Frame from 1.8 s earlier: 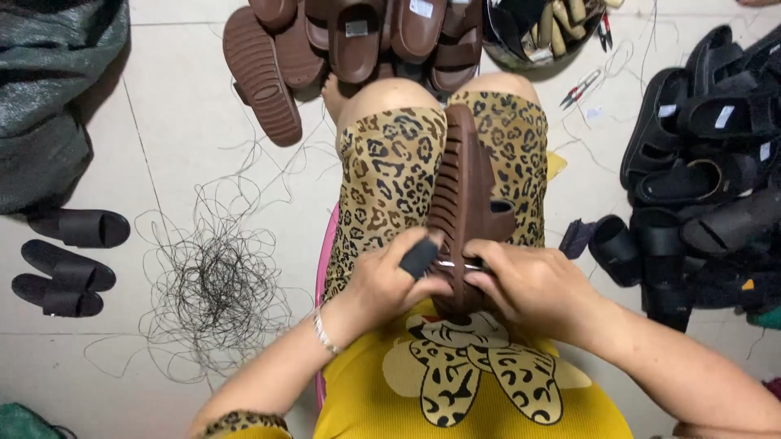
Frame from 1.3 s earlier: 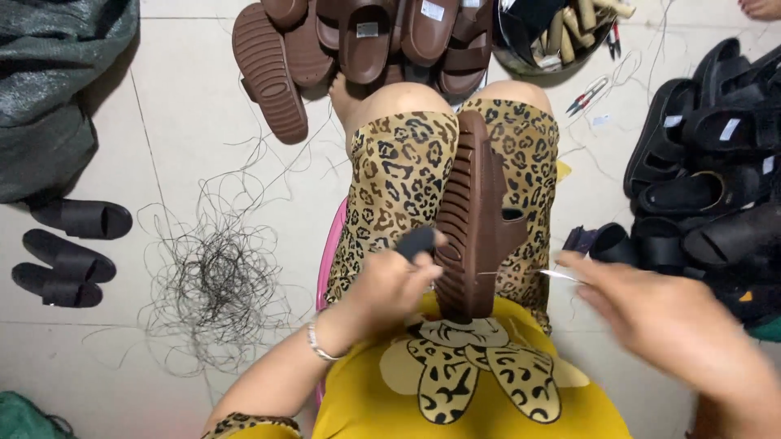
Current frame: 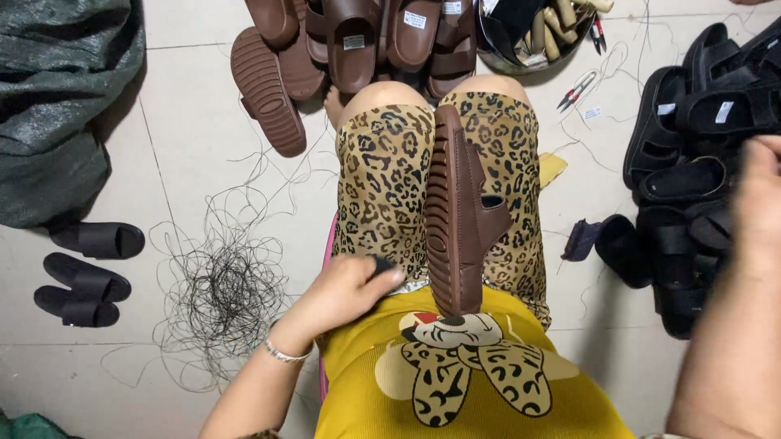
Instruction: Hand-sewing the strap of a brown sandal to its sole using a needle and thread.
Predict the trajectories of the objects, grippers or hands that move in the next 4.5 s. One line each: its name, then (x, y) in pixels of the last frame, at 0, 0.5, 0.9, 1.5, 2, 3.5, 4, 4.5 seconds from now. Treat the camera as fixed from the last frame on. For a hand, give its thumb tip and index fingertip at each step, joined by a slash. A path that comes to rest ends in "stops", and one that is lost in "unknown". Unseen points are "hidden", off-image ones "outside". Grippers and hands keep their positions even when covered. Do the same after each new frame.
sewing awl needle: (550, 253) (571, 238) (588, 226) (484, 257) (458, 246) (592, 280) (517, 270) hidden
dark sewing thread: (439, 226) (371, 149) hidden hidden hidden (492, 276) (477, 270) hidden
left hand: (400, 275)/(374, 299) (357, 135)/(369, 112) (257, 121)/(272, 134) (457, 291)/(442, 193) (452, 284)/(435, 196) (461, 307)/(442, 325) (478, 312)/(462, 319) (490, 362)/(460, 346)
right hand: (745, 146)/(747, 143) (510, 311)/(515, 312) (578, 199)/(579, 185) (513, 279)/(480, 255) (461, 257)/(455, 232) (550, 292)/(536, 272) (492, 280)/(488, 272) (476, 292)/(456, 281)

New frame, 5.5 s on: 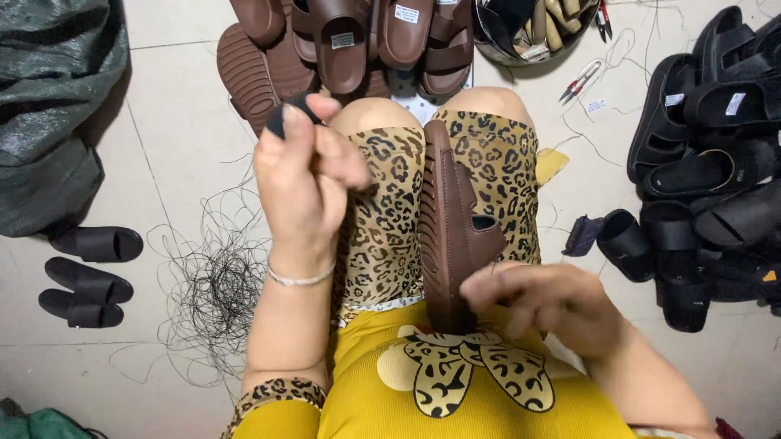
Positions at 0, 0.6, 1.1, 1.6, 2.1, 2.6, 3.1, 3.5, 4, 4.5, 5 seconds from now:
sewing awl needle: hidden (478, 274) (474, 262) (461, 266) (464, 265) (544, 258) (524, 264) (501, 291) hidden hidden hidden
dark sewing thread: hidden hidden hidden (415, 269) (409, 269) (489, 262) (488, 274) (453, 301) hidden hidden hidden
left hand: (289, 114)/(331, 109) (426, 284)/(405, 194) (447, 295)/(429, 201) (389, 294)/(404, 276) (397, 293)/(395, 292) (416, 263)/(432, 255) (465, 302)/(456, 312) (455, 340)/(431, 347) (387, 304)/(352, 319) (288, 110)/(328, 102) (321, 196)/(290, 157)
right hand: (538, 313)/(513, 335) (511, 296)/(478, 267) (509, 310)/(473, 263) (471, 274)/(460, 244) (473, 275)/(472, 246) (576, 284)/(552, 236) (495, 275)/(497, 284) (470, 298)/(447, 301) (744, 176)/(749, 154) (542, 301)/(519, 326) (546, 264)/(525, 225)

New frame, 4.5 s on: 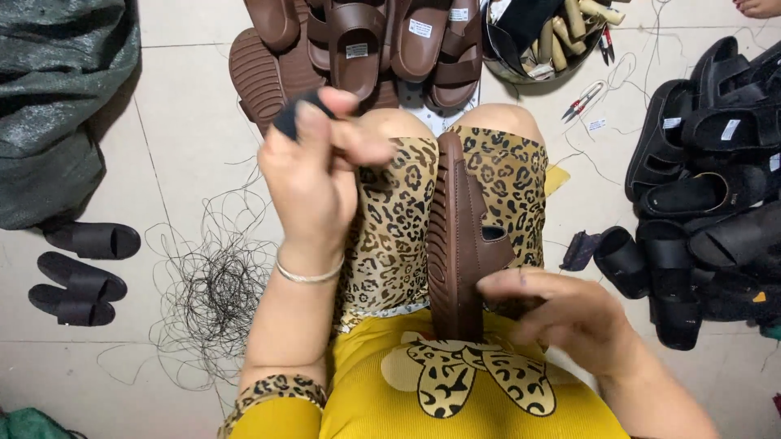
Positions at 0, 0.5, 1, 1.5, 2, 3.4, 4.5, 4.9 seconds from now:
brown sandal: (461, 237) (461, 237) (460, 236) (451, 236) (465, 240) (432, 275) (454, 260) (454, 260)
sewing awl needle: hidden hidden (478, 267) (461, 262) (491, 276) hidden hidden (614, 239)
left hand: (315, 118)/(352, 111) (337, 203)/(310, 163) (451, 303)/(439, 206) (448, 298)/(434, 213) (442, 288)/(436, 299) (454, 342)/(411, 250) (347, 132)/(382, 133) (253, 153)/(241, 147)
right hand: (555, 314)/(529, 338) (553, 277)/(535, 238) (512, 292)/(477, 264) (465, 276)/(463, 254) (511, 295)/(492, 254) (473, 277)/(480, 283) (541, 330)/(524, 361) (589, 249)/(599, 206)

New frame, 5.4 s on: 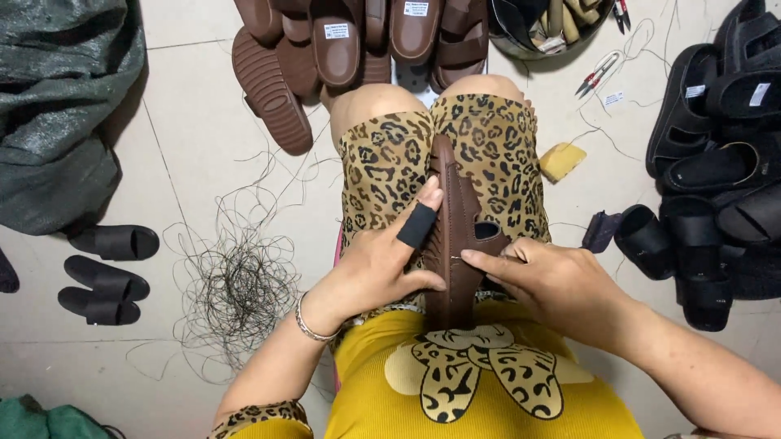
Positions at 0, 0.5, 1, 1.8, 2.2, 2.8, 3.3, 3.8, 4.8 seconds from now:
sewing awl needle: (470, 257) (472, 256) (466, 255) (517, 269) (516, 251) hidden hidden hidden (469, 244)
dark sewing thread: hidden hidden hidden (465, 259) (476, 254) (471, 240) (468, 228) (481, 253) hidden
left hand: (446, 287)/(435, 192) (450, 280)/(440, 198) (423, 272)/(423, 247) (380, 240)/(376, 214) (472, 267)/(450, 285) (402, 263)/(407, 256) (422, 202)/(433, 204) (308, 112)/(332, 129) (443, 274)/(431, 183)
right hand: (506, 285)/(472, 257) (502, 307)/(475, 254) (470, 261)/(462, 234) (494, 282)/(479, 268) (478, 263)/(482, 272) (652, 126)/(649, 124) (518, 275)/(509, 254) (519, 225)/(518, 260) (505, 269)/(473, 241)

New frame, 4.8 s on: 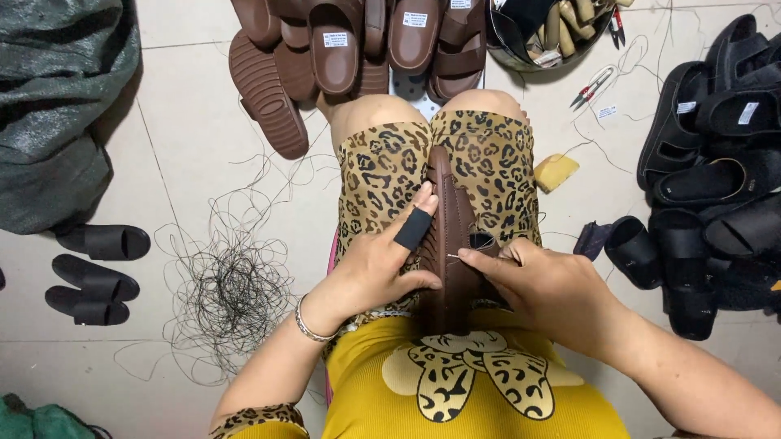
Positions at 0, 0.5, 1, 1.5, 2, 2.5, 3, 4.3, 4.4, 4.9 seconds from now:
sewing awl needle: (466, 256) (445, 253) (465, 256) (544, 267) (513, 256) (539, 255) (561, 253) (467, 250) (466, 249) (445, 241)
dark sewing thread: hidden hidden (426, 255) (478, 259) (470, 259) (469, 259) (468, 260) hidden hidden hidden
left hand: (440, 285)/(431, 197) (440, 284)/(417, 190) (426, 277)/(434, 274) (368, 229)/(367, 199) (456, 277)/(444, 301) (371, 315)/(386, 327) (410, 274)/(436, 271) (441, 278)/(437, 181) (442, 277)/(438, 182) (443, 272)/(430, 179)
right hand: (501, 282)/(471, 254) (451, 265)/(448, 238) (474, 263)/(467, 229) (508, 281)/(514, 276) (482, 259)/(475, 268) (464, 265)/(456, 264) (538, 250)/(532, 207) (501, 269)/(469, 247) (501, 269)/(468, 246) (461, 253)/(449, 228)

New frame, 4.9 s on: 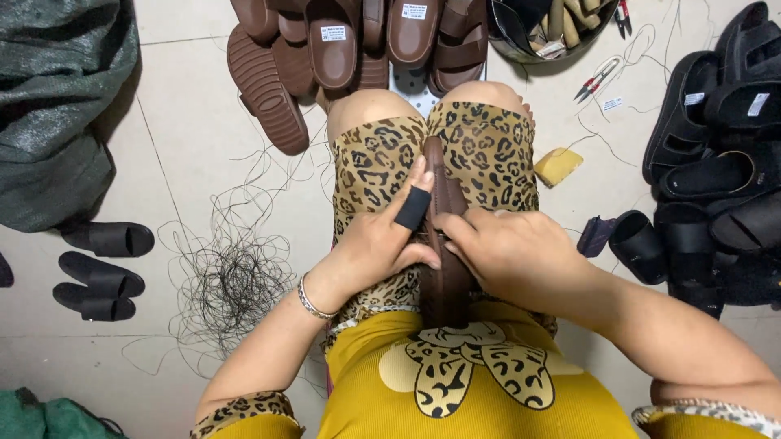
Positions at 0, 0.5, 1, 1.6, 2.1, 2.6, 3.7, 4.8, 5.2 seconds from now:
sewing awl needle: (444, 238) (459, 247) (513, 259) (524, 229) (489, 276) (489, 248) hidden (466, 236) (476, 234)
dark sewing thread: hidden (423, 240) (466, 253) (480, 249) (439, 284) (429, 277) (467, 252) hidden hidden
left hand: (442, 270)/(429, 175) (420, 241)/(423, 241) (375, 217)/(356, 187) (462, 262)/(436, 277) (418, 330)/(416, 334) (363, 333)/(391, 295) (369, 127)/(400, 128) (439, 269)/(429, 176) (445, 263)/(429, 176)
right hand: (460, 251)/(448, 225) (470, 255)/(459, 227) (499, 269)/(487, 259) (491, 245)/(492, 232) (449, 282)/(444, 277) (449, 262)/(432, 258) (533, 296)/(513, 294) (504, 251)/(470, 233) (513, 248)/(462, 230)

